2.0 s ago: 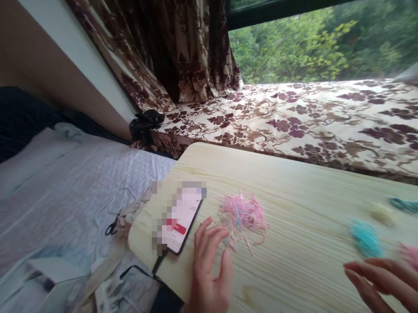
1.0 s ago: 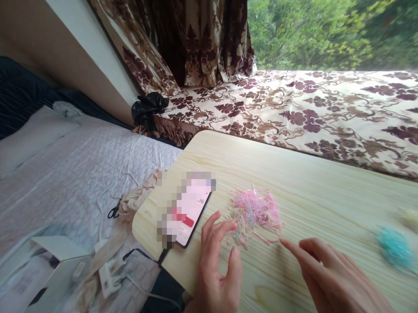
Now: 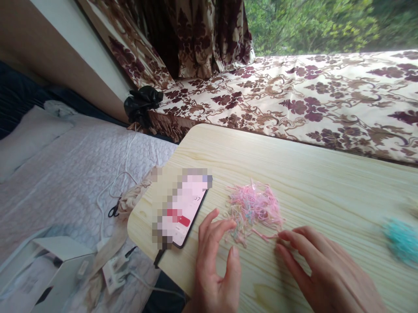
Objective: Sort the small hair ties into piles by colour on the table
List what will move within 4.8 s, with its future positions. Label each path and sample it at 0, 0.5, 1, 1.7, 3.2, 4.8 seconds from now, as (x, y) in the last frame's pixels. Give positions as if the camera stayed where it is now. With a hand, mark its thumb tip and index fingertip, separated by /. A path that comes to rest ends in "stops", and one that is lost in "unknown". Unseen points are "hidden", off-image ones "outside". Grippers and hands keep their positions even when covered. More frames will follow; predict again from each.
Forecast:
curved pink hair tie: (273, 237) (278, 238) (284, 238) (282, 245) hidden hidden
left hand: (228, 248)/(233, 224) (228, 248)/(232, 224) (229, 246)/(233, 225) (230, 248)/(236, 227) (266, 260)/(286, 245) (233, 238)/(245, 225)
right hand: (277, 247)/(278, 243) (286, 249)/(291, 262) (288, 239)/(286, 234) unknown

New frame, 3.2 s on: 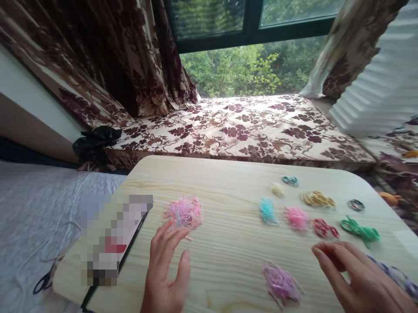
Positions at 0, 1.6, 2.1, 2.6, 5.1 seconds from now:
small pink hair tie: hidden (190, 225) (190, 225) hidden (308, 221)
left hand: (180, 250)/(188, 232) (159, 243)/(166, 229) (156, 245)/(163, 227) (156, 244)/(162, 228) (164, 245)/(169, 231)
right hand: (313, 254)/(317, 255) (209, 239)/(203, 225) (203, 239)/(196, 226) unknown

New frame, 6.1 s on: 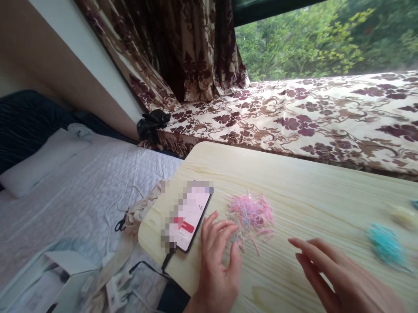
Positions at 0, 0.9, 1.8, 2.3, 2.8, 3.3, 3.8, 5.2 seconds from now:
straight pale pink hair tie: (255, 246) (255, 246) (255, 246) (255, 246) (255, 246) (272, 265) hidden hidden

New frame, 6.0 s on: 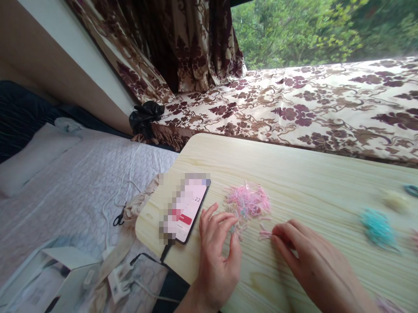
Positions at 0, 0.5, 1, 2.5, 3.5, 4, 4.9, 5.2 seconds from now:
small pink hair tie: (263, 228) (263, 228) (267, 221) (296, 253) (324, 264) outside hidden hidden
right hand: (275, 232)/(277, 244) (275, 236)/(277, 248) (269, 218)/(271, 226) (311, 262)/(307, 256) (321, 267)/(324, 271) outside (323, 275)/(316, 264) (298, 270)/(285, 247)

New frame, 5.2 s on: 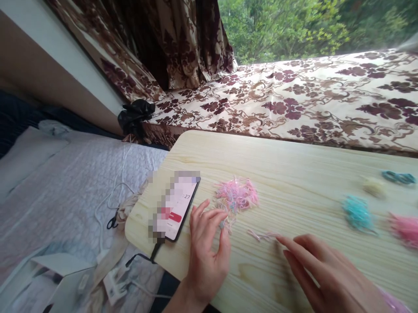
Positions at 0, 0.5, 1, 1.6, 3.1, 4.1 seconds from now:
pale purple hair tie: (263, 237) (263, 237) (264, 237) (285, 249) outside hidden
thin pink hair tie: (272, 236) (268, 225) stops
right hand: (283, 258)/(272, 237) (285, 249)/(276, 228) (274, 240)/(274, 249) (290, 255)/(289, 251) outside (317, 288)/(311, 286)

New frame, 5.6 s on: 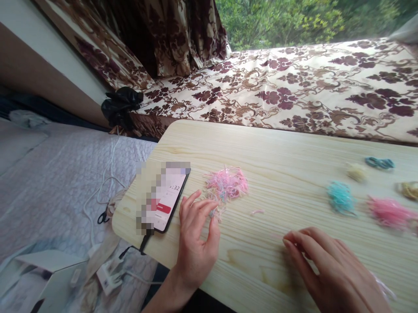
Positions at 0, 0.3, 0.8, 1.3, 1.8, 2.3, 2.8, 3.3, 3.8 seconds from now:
light pink hair tie: (277, 244) (277, 244) (276, 230) (281, 240) (360, 234) outside hidden hidden hidden
right hand: (287, 244)/(287, 245) (288, 244)/(292, 248) (294, 252)/(279, 231) (286, 238)/(289, 249) (366, 241)/(360, 241) outside/(417, 218) outside/(403, 222) (270, 209)/(265, 212) (267, 208)/(265, 218)

